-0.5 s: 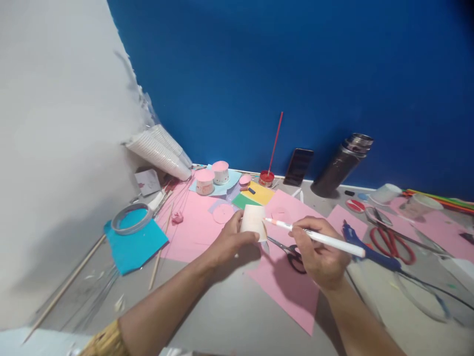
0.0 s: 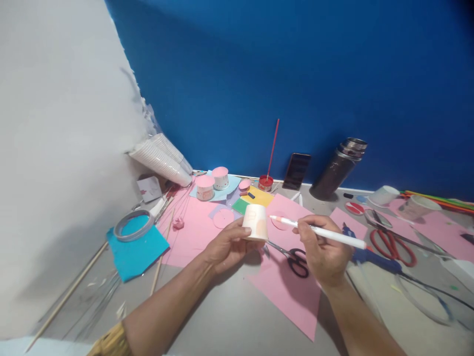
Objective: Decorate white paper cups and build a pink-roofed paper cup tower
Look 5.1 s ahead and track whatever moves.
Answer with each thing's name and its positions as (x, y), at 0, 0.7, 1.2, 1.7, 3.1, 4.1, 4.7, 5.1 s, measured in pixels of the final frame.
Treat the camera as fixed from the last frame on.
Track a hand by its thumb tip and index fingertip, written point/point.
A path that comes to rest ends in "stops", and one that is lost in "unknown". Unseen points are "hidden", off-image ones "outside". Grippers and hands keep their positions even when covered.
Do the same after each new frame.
left hand: (253, 231)/(262, 220) (257, 235)/(263, 222) (258, 235)/(263, 223) (258, 235)/(263, 224) (254, 237)/(264, 224) (250, 237)/(263, 227) (248, 238)/(264, 227) (247, 240)/(264, 226)
right hand: (299, 222)/(298, 225) (296, 225)/(295, 227) (297, 225)/(296, 228) (296, 226)/(295, 231) (301, 222)/(299, 226) (296, 230)/(294, 236) (300, 228)/(299, 233) (306, 224)/(303, 229)

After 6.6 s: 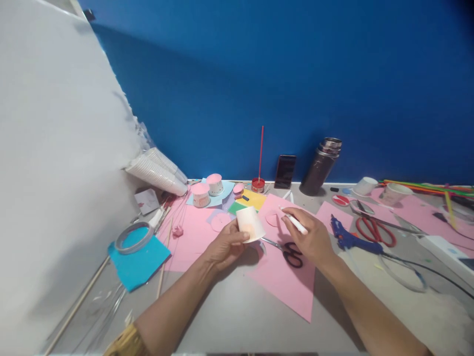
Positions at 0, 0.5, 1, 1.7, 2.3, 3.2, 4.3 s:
white marker with peach band: (293, 221) (311, 226) (295, 230) (304, 226) (306, 226) stops
left hand: (254, 235)/(255, 218) (237, 232)/(254, 223) (243, 236)/(257, 223) (243, 237)/(258, 222) stops
right hand: (285, 218)/(281, 213) (297, 220)/(294, 221) (283, 231)/(280, 230) (292, 227)/(289, 231) (294, 225)/(290, 232) stops

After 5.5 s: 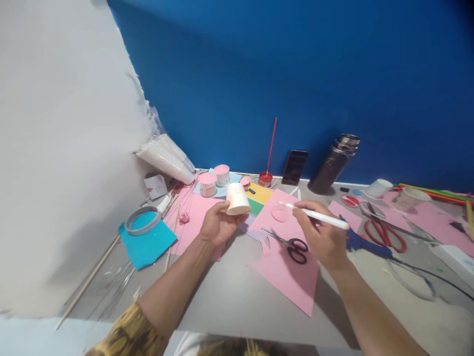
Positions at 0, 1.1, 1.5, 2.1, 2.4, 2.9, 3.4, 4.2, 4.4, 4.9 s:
white paper cup: (237, 199) (253, 216) (248, 210) (251, 217) (252, 217) (254, 221) (253, 222) (254, 223) (256, 224) (255, 220)
white marker with peach band: (314, 215) (336, 257) stops
white marker with teal cap: (299, 195) (302, 195) (315, 176) (428, 163) (322, 232) (298, 237) (304, 237) (303, 237) (310, 230) (302, 237)
left hand: (232, 203)/(238, 197) (260, 227)/(254, 209) (243, 210)/(250, 207) (249, 212)/(259, 213) (248, 210)/(259, 215) (251, 214)/(260, 221) (249, 213)/(260, 218) (249, 214)/(267, 219) (250, 214)/(268, 221) (254, 214)/(261, 217)
right hand: (297, 211)/(295, 211) (302, 192)/(308, 191) (315, 173)/(319, 168) (399, 164)/(406, 133) (292, 220)/(280, 222) (265, 232)/(266, 237) (270, 231)/(269, 237) (269, 235)/(268, 239) (280, 223)/(280, 227) (274, 231)/(272, 233)

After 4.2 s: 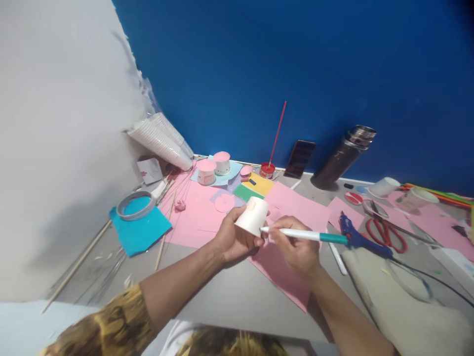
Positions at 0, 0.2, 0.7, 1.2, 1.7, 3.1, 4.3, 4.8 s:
white marker with teal cap: (305, 234) (313, 227) (304, 234) (300, 234) (308, 226) (301, 230) stops
right hand: (269, 230)/(268, 235) (281, 218)/(281, 222) (274, 226)/(272, 228) (275, 226)/(273, 233) (282, 222)/(280, 230) (275, 227)/(274, 233) (274, 228)/(275, 235) (279, 226)/(280, 236)

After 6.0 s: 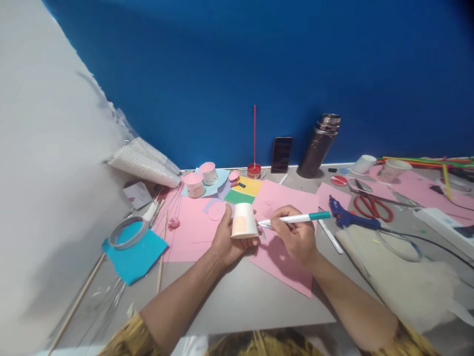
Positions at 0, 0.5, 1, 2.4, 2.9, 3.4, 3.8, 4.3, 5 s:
white paper cup: (244, 221) (243, 223) (244, 224) (244, 225) (237, 218) (243, 216) (240, 216) (240, 217) (231, 211)
white marker with teal cap: (295, 219) (288, 222) (287, 223) (289, 221) (289, 202) (284, 228) (291, 233) (294, 228) (312, 226)
left hand: (228, 204)/(254, 211) (232, 206)/(256, 214) (233, 207)/(258, 215) (234, 206)/(259, 213) (230, 202)/(246, 205) (252, 214)/(245, 209) (240, 208)/(244, 206) (241, 207)/(247, 206) (245, 212)/(228, 200)
right hand: (272, 218)/(272, 225) (267, 223)/(267, 231) (267, 222)/(269, 234) (267, 224)/(269, 231) (275, 202)/(275, 202) (285, 228)/(276, 221) (290, 232)/(283, 223) (296, 224)/(287, 215) (303, 222)/(297, 219)

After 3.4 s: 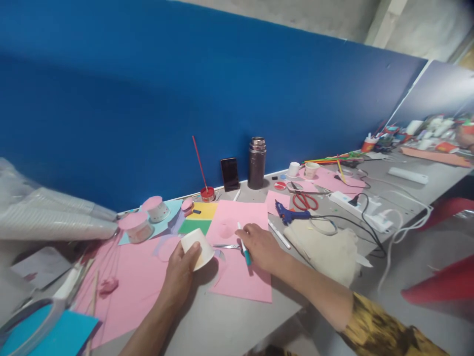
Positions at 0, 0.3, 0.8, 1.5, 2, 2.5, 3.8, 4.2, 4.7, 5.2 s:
white paper cup: (198, 247) (196, 248) (196, 249) (186, 245) (183, 246) (184, 249) (189, 246) stops
white marker with teal cap: (244, 244) (252, 246) (253, 241) (263, 235) (256, 237) (237, 208) (241, 221) (240, 220) (240, 220) (243, 227)
left hand: (205, 242)/(201, 239) (195, 239)/(200, 235) (195, 238)/(203, 234) (201, 242)/(183, 234) (192, 237)/(172, 228) (198, 246)/(175, 232) (190, 240)/(188, 238) (184, 241)/(190, 239) (178, 239)/(189, 237) (180, 240)/(192, 237)
right hand: (245, 244)/(236, 240) (250, 246)/(243, 239) (254, 237)/(245, 230) (255, 233)/(251, 232) (251, 238)/(246, 233) (229, 206)/(234, 217) (246, 229)/(236, 217) (234, 220)/(232, 218) (244, 224)/(237, 216) (244, 226)/(237, 227)

